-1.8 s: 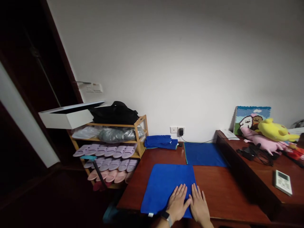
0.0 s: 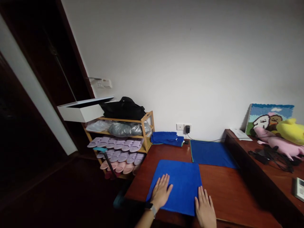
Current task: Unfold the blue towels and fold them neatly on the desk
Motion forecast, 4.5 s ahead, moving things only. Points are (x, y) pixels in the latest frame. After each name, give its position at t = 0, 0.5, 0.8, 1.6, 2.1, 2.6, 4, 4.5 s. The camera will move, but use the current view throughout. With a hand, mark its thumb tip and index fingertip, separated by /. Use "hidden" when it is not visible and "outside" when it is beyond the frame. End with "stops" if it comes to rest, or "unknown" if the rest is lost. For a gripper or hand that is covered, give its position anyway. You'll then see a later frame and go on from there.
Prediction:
left hand: (171, 186)/(169, 176) (160, 185)/(157, 174) (160, 185)/(157, 174) (189, 172)/(187, 165) (163, 167)/(160, 160) (162, 166)/(161, 159) (166, 168)/(167, 158) (186, 173)/(187, 163)
right hand: (195, 201)/(196, 191) (194, 184)/(197, 177) (194, 174)/(196, 167) stops

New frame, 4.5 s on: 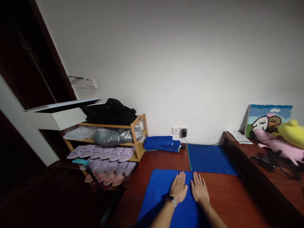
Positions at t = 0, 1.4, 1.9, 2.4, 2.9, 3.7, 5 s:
left hand: (184, 184)/(185, 172) (191, 185)/(190, 174) (163, 178)/(159, 170) (164, 177)/(160, 169) (184, 188)/(183, 176) (160, 193)/(157, 180) (150, 207)/(150, 191)
right hand: (192, 181)/(194, 173) (191, 182)/(193, 174) (191, 181)/(194, 173) (192, 186)/(195, 178) (192, 188)/(195, 179) (192, 189)/(196, 180) (192, 201)/(196, 189)

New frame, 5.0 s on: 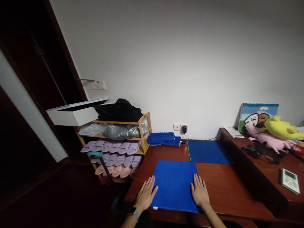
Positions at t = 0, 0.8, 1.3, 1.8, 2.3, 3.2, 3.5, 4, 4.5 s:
blue towel: (174, 184) (174, 184) (174, 184) (174, 184) (174, 184) (206, 185) (214, 148) (207, 150) (206, 150)
left hand: (157, 188)/(156, 177) (147, 204)/(151, 199) unknown
right hand: (192, 183)/(195, 175) (199, 194)/(195, 190) (188, 163)/(191, 159) (187, 167)/(188, 162) unknown

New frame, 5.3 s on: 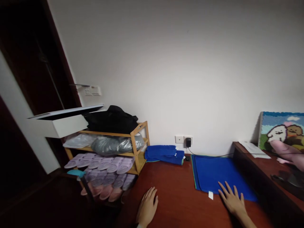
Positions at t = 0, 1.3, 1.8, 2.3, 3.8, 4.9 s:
blue towel: (162, 152) (162, 146) (180, 164) outside outside (189, 218)
left hand: (156, 196)/(158, 189) (155, 200)/(158, 191) (147, 188)/(151, 188) (204, 207)/(214, 173) outside outside
right hand: (220, 191)/(219, 182) (168, 139)/(168, 131) (200, 104)/(208, 87) (234, 186)/(229, 188) unknown

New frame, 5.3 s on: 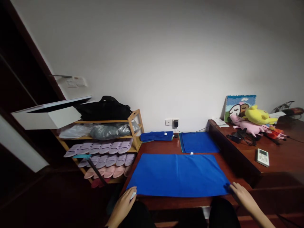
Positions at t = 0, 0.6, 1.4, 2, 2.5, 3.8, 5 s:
left hand: (134, 194)/(138, 191) (139, 175)/(141, 173) (148, 163)/(147, 157) (147, 164)/(146, 158) (146, 160)/(146, 157) (147, 160)/(146, 155) unknown
right hand: (234, 192)/(228, 189) (211, 162)/(209, 159) (212, 161)/(212, 156) (209, 162)/(211, 156) (211, 162)/(211, 156) (211, 159)/(213, 154) (197, 160)/(199, 155)

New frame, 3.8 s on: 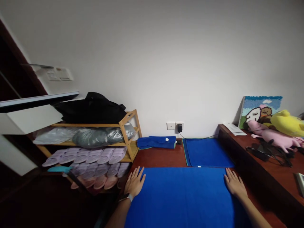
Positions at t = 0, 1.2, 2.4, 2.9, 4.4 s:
right hand: (225, 176)/(226, 169) (208, 178)/(209, 170) (163, 195)/(168, 182) (243, 198)/(241, 187) (242, 206)/(237, 191)

